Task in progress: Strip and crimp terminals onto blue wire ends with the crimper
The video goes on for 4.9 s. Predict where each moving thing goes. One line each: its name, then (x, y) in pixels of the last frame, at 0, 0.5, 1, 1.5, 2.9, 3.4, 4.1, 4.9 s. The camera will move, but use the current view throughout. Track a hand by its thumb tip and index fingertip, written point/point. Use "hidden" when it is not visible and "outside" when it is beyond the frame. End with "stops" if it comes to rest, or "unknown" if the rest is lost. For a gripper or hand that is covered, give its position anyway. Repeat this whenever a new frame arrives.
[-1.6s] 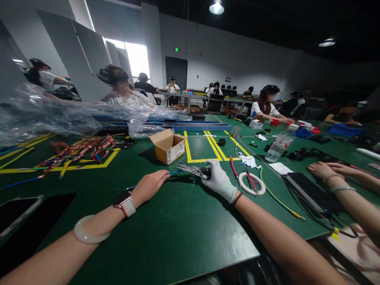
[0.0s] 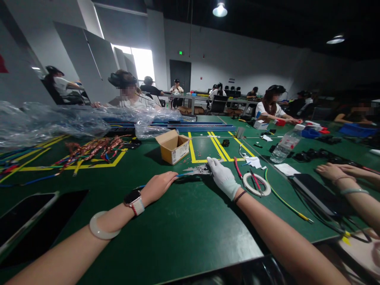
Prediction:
metal wire stripper/crimper pliers: (204, 170) (202, 171) (203, 173) (208, 167) (206, 169) (216, 162) (203, 142) (191, 118)
right hand: (215, 170)/(208, 159) (214, 175)/(206, 158) (214, 173)/(209, 167) (216, 171)/(211, 155) (214, 171)/(212, 166) (221, 167)/(219, 156) (210, 144)/(207, 136) (193, 122)/(189, 111)

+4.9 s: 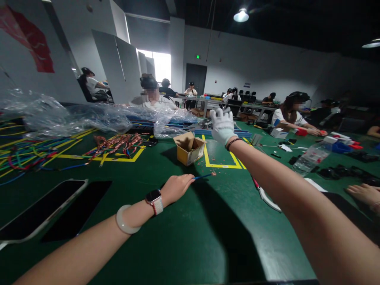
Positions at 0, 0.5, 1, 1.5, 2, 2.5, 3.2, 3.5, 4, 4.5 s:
short blue wire: (196, 178) (197, 175) (194, 172) (194, 169) (195, 162) (197, 176) (203, 167) (200, 168) (198, 175) (198, 176)
metal wire stripper/crimper pliers: (210, 121) (234, 165) (234, 165) (232, 165) (230, 168) stops
left hand: (194, 181)/(194, 180) (194, 179)/(194, 177) (192, 176)/(191, 176) (192, 174)/(191, 173) (197, 167)/(200, 170) (204, 173)/(205, 178) (204, 172)/(203, 174) (203, 173)/(201, 175) (202, 178)/(199, 179) (203, 180)/(198, 181)
right hand: (213, 125)/(209, 115) (235, 168)/(233, 159) (236, 168)/(235, 159) (232, 169)/(231, 163) (229, 172)/(226, 164) (226, 172)/(228, 162) (228, 172)/(229, 159) (228, 173)/(230, 158) (233, 171)/(233, 159) (234, 172)/(233, 159)

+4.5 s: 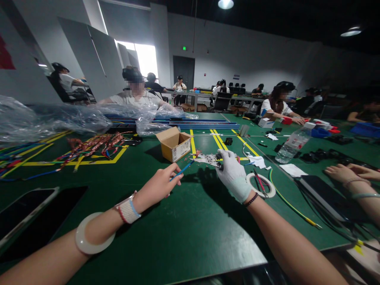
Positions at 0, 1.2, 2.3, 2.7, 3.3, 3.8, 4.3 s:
short blue wire: (180, 173) (187, 171) (186, 169) (183, 165) (175, 162) (182, 165) (182, 170)
metal wire stripper/crimper pliers: (213, 161) (212, 166) (203, 175) (199, 175) (200, 177) (219, 162) (205, 168)
left hand: (185, 176)/(181, 177) (189, 176)/(191, 180) (184, 173)/(184, 181) (180, 171)/(183, 169) (173, 166)/(176, 165) (179, 169)/(181, 167) (180, 173)/(181, 172)
right hand: (219, 165)/(218, 152) (213, 168)/(215, 168) (201, 184)/(201, 196) (194, 188)/(186, 193) (207, 198)/(190, 198) (221, 178)/(213, 162) (211, 173)/(208, 155)

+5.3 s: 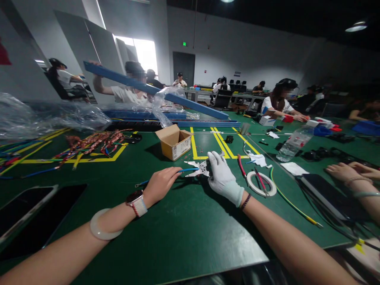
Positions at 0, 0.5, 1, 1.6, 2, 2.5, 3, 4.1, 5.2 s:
short blue wire: (183, 171) (183, 171) (184, 172) (182, 172) (183, 171) (183, 170) (183, 172) (181, 180) (183, 180)
metal wire stripper/crimper pliers: (204, 169) (204, 170) (207, 169) (207, 169) (208, 168) (207, 165) (207, 168) (207, 166) (212, 162)
left hand: (180, 173)/(183, 171) (180, 174)/(182, 171) (181, 175)/(184, 173) (181, 175)/(183, 177) (181, 175)/(184, 176) (182, 174)/(183, 173) (181, 174)/(183, 174) (186, 182)/(186, 183) (186, 182)/(186, 182)
right hand: (212, 175)/(209, 153) (213, 172)/(209, 161) (217, 172)/(211, 161) (216, 172)/(212, 164) (215, 169)/(211, 162) (217, 166)/(210, 156) (216, 169)/(208, 161) (213, 167)/(213, 154) (219, 164)/(216, 160)

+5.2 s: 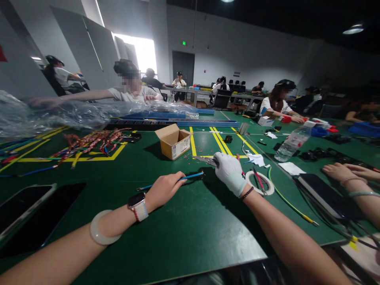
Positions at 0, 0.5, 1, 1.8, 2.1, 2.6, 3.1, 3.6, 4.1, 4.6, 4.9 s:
short blue wire: (183, 179) (184, 179) (182, 179) (184, 172) (183, 173) (179, 170) (180, 174) (185, 170) stops
metal wire stripper/crimper pliers: (211, 162) (199, 148) (185, 133) (218, 151) (215, 158) (216, 160) (212, 164) (212, 164) (211, 165) (211, 167) (209, 169)
left hand: (186, 181)/(186, 181) (185, 182)/(184, 183) (185, 181)/(185, 181) (183, 175)/(183, 176) (183, 176)/(183, 176) (182, 172)/(180, 175) (183, 176)/(181, 178) (186, 173)/(187, 179) (184, 172)/(184, 179) (186, 176)/(183, 182) (187, 175)/(187, 181)

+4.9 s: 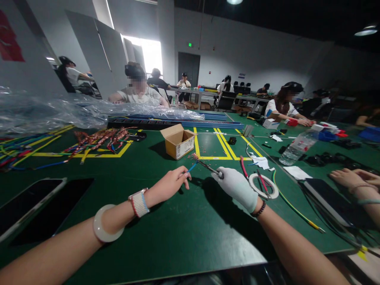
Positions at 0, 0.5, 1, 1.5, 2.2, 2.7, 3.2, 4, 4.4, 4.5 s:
short blue wire: (188, 171) (191, 168) (188, 163) (181, 156) (181, 158) (180, 159) (189, 163) (191, 167) (187, 160) (181, 157)
metal wire stripper/crimper pliers: (212, 169) (211, 176) (206, 174) (207, 174) (221, 161) (212, 166) (208, 168) (208, 174) (205, 172) (206, 171)
left hand: (191, 174)/(191, 180) (189, 173)/(187, 181) (184, 168)/(187, 168) (178, 160)/(182, 159) (181, 163)/(184, 158) (182, 162)/(186, 156) (187, 168)/(190, 163) (185, 172)/(192, 167) (183, 166)/(188, 162) (180, 160)/(184, 158)
right hand: (214, 173)/(218, 178) (210, 185)/(211, 200) (206, 182)/(200, 196) (212, 189)/(199, 195) (219, 171)/(215, 169) (212, 176)/(209, 169) (206, 177)/(206, 177) (209, 189)/(202, 194) (206, 185)/(195, 190) (209, 185)/(197, 189)

